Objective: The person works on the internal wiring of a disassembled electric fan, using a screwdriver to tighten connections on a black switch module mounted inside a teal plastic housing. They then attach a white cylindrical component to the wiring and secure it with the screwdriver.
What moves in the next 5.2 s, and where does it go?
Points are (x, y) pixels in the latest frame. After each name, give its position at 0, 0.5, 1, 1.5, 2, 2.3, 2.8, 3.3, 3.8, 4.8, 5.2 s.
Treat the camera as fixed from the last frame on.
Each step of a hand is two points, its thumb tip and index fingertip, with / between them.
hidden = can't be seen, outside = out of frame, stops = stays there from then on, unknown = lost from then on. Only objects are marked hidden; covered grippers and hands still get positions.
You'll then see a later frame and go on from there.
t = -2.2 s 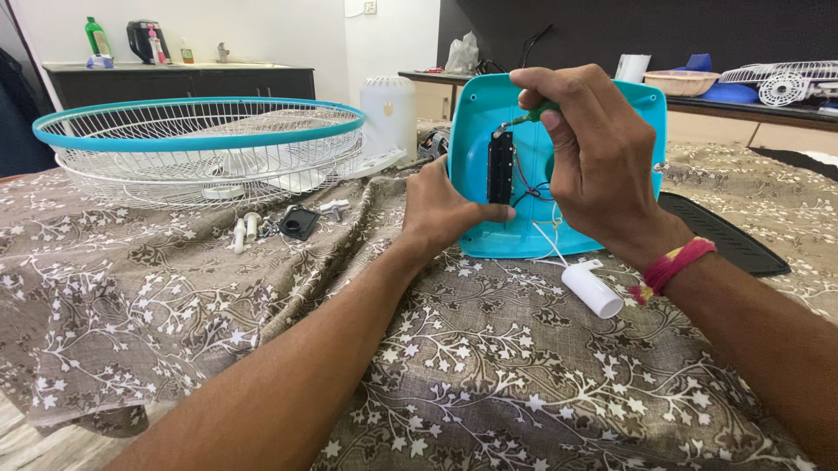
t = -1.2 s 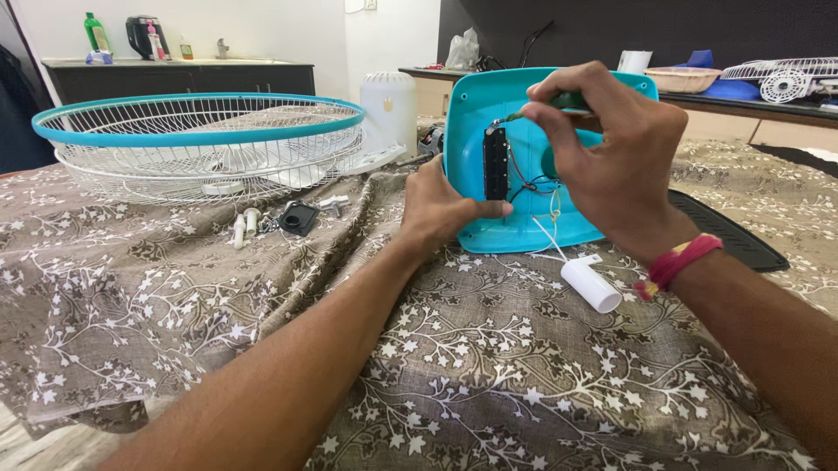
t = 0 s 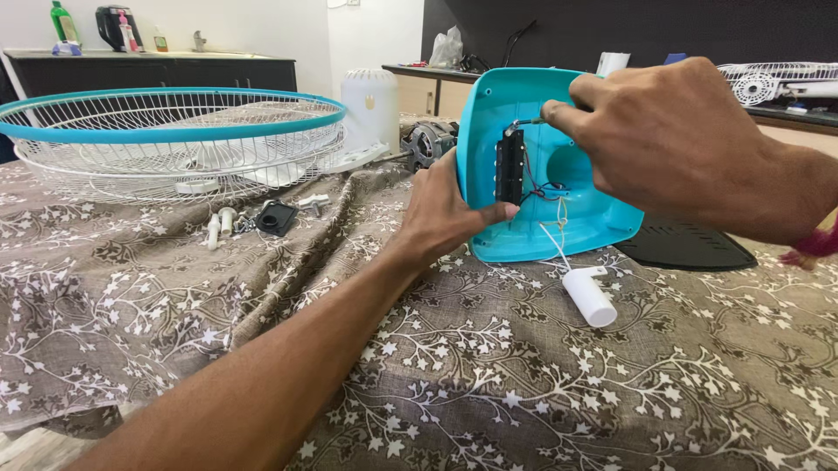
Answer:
green screwdriver: (542, 120) (545, 124) (564, 122) (565, 205) (556, 242) (559, 243) (560, 245) (565, 255) stops
small metal screw: hidden hidden hidden hidden hidden hidden (263, 209) (370, 209) (519, 209) stops
left hand: (515, 215)/(488, 159) (519, 216)/(491, 163) (517, 219)/(486, 165) (446, 194)/(412, 172) (232, 221)/(239, 210) (246, 231)/(250, 218) (257, 201)/(256, 198) (430, 155)/(439, 166) (512, 198)/(496, 216) (461, 192)/(455, 187) (504, 210)/(496, 192)
right hand: (594, 132)/(561, 105) (590, 143)/(586, 130) (591, 114)/(582, 143) (569, 211)/(568, 223) (558, 250)/(557, 238) (563, 252)/(561, 240) (564, 253)/(566, 246) (549, 207)/(554, 186) (535, 213)/(535, 201) (474, 285)/(466, 283) (527, 220)/(523, 217)

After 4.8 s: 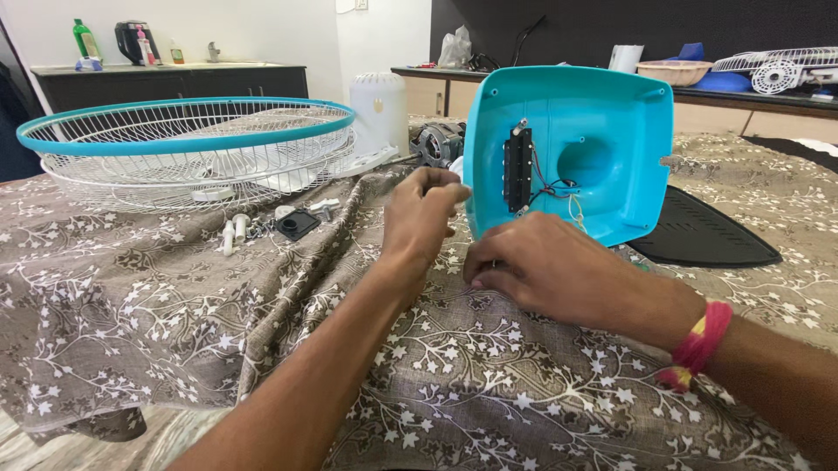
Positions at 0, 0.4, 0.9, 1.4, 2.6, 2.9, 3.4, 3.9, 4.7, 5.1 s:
left hand: (463, 190)/(458, 185) (507, 207)/(499, 189) (513, 217)/(492, 187) (514, 218)/(497, 188) (510, 211)/(495, 176) (511, 210)/(495, 178) (509, 211)/(492, 179) (507, 211)/(492, 181) (508, 211)/(493, 182) (502, 207)/(490, 180)
right hand: (478, 283)/(470, 281) (531, 216)/(526, 213) (531, 216)/(529, 215) (529, 215)/(528, 208) (528, 209)/(532, 224) (534, 209)/(540, 216) (528, 211)/(541, 226) (525, 209)/(540, 221) (526, 213)/(542, 213) (525, 210)/(543, 226)

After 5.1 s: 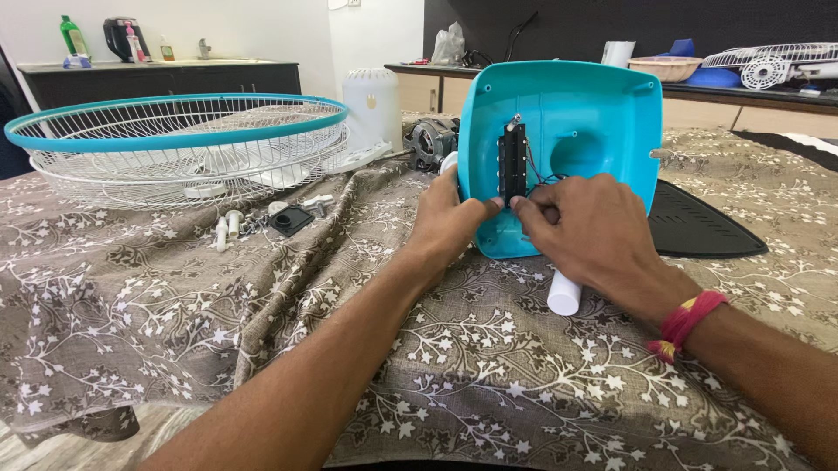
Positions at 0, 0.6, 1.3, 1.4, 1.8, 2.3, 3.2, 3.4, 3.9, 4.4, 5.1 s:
green screwdriver: (545, 244) (545, 244) (621, 231) (620, 225) (590, 229) (585, 234) (565, 230) (572, 233) (570, 241) (546, 224) (537, 225)
left hand: (496, 204)/(484, 178) (502, 218)/(487, 184) (506, 218)/(491, 184) (506, 221)/(493, 185) (512, 222)/(492, 183) stops
right hand: (519, 208)/(537, 223) (554, 176)/(556, 216) (633, 240)/(626, 228) (632, 231)/(623, 219) (575, 235)/(584, 217) (570, 241)/(581, 221) (569, 227)/(585, 245) (560, 238)/(587, 226) (556, 243)/(574, 233) (554, 227)/(573, 228) (551, 234)/(578, 252)

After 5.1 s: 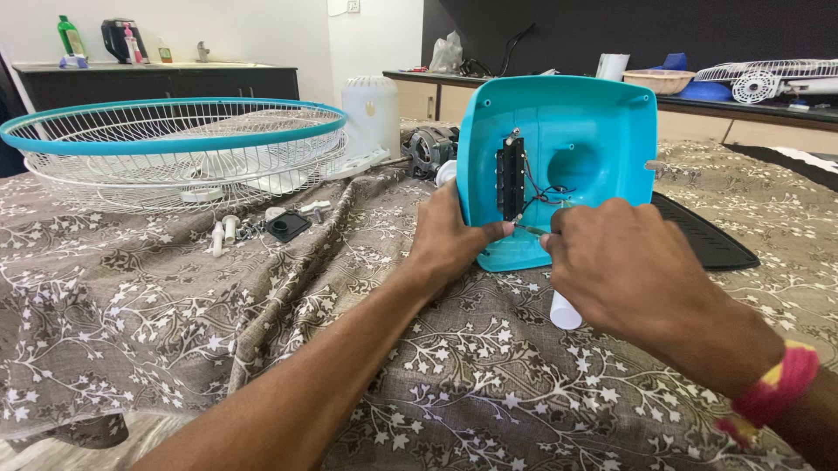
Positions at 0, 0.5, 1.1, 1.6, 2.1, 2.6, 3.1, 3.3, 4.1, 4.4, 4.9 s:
teal plastic fan base housing: (557, 169) (555, 170) (556, 168) (541, 157) (518, 163) (525, 161) stops
green screwdriver: (540, 233) (536, 237) (551, 242) (690, 195) (664, 173) (648, 163) (653, 269) (632, 274) stops
small black plastic bracket: (287, 225) (287, 225) (287, 225) (287, 225) (287, 225) (287, 225) (287, 225) (287, 225) (303, 225) stops
left hand: (514, 234)/(488, 195) (510, 231)/(486, 192) (510, 229)/(490, 190) (475, 201)/(451, 175) (440, 195)/(425, 196) (446, 191)/(421, 185) (435, 175)/(420, 189) (421, 165)/(416, 185) (281, 215)/(282, 209) (286, 225)/(291, 215) (333, 208)/(333, 205)
right hand: (551, 242)/(578, 260) (545, 240)/(559, 261) (556, 234)/(552, 251) (660, 176)/(646, 184) (617, 178)/(619, 179) (637, 169)/(635, 211) (625, 236)/(637, 255) (607, 251)/(637, 255) (620, 189)/(625, 184) (614, 199)/(629, 191) (625, 202)/(634, 196)

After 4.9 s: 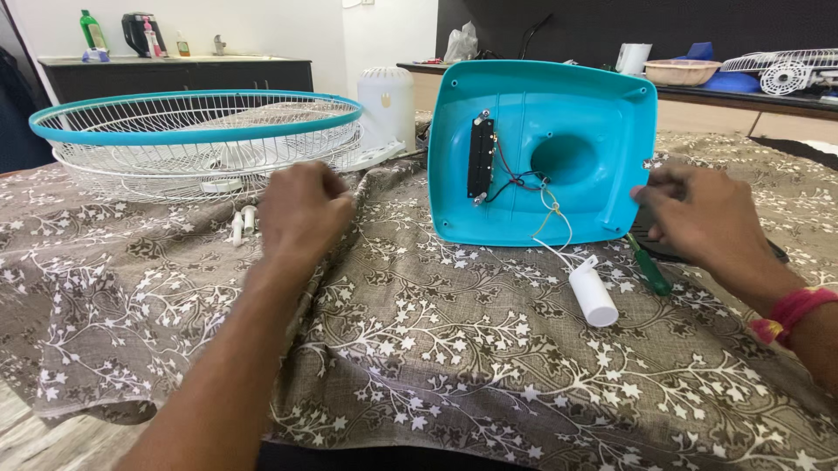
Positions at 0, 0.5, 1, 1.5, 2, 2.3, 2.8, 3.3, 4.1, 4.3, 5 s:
white cylindrical capacitor: (593, 294) (593, 294) (593, 294) (592, 303) (606, 232) (589, 250) stops
small metal screw: hidden hidden hidden hidden hidden hidden hidden hidden hidden (291, 204) (352, 234)
left hand: (343, 202)/(343, 199) (438, 161)/(420, 175) (438, 176)/(434, 185) (433, 175)/(426, 171) (432, 176)/(432, 174) (428, 179)/(432, 175) (255, 208)/(260, 198) (269, 235)/(268, 218) (268, 225)/(267, 222) (284, 208)/(285, 206) (349, 211)/(349, 203)
right hand: (639, 194)/(649, 188) (632, 198)/(635, 185) (640, 163)/(649, 159) (563, 279)/(571, 246) (589, 218)/(607, 185) (563, 252)/(579, 227) (551, 262)/(563, 236) stops

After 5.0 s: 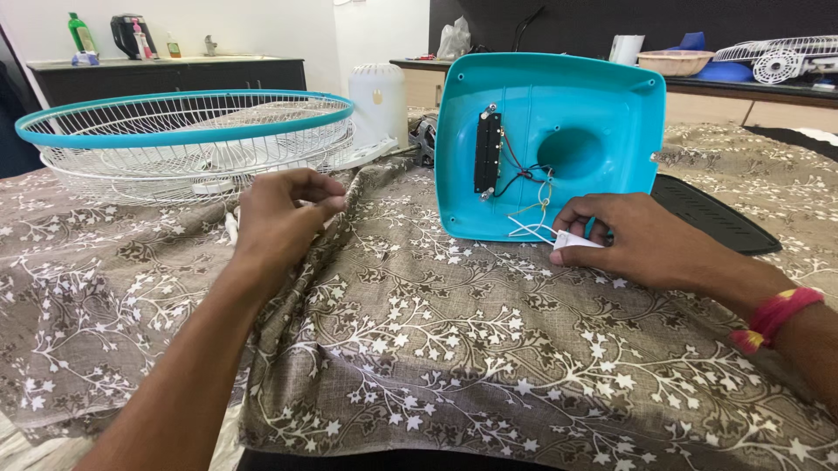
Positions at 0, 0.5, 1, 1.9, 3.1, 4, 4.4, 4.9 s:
white cylindrical capacitor: (577, 243) (579, 249) (568, 245) (569, 240) (584, 187) (577, 196) (583, 195) (600, 172)
small metal screw: (344, 230) (392, 252) (444, 245) (546, 231) (554, 198) (549, 192) (552, 195) hidden
left hand: (340, 207)/(340, 199) (378, 252)/(384, 253) (432, 256)/(422, 260) (543, 233)/(530, 215) (551, 203)/(547, 188) (547, 192)/(539, 184) (548, 191)/(547, 187) (465, 163)/(436, 145)
right hand: (545, 260)/(557, 232) (548, 267)/(554, 227) (541, 265)/(552, 217) (551, 242)/(563, 223) (581, 206)/(573, 179) (568, 217)/(559, 191) (561, 198)/(564, 192) (576, 176)/(581, 171)

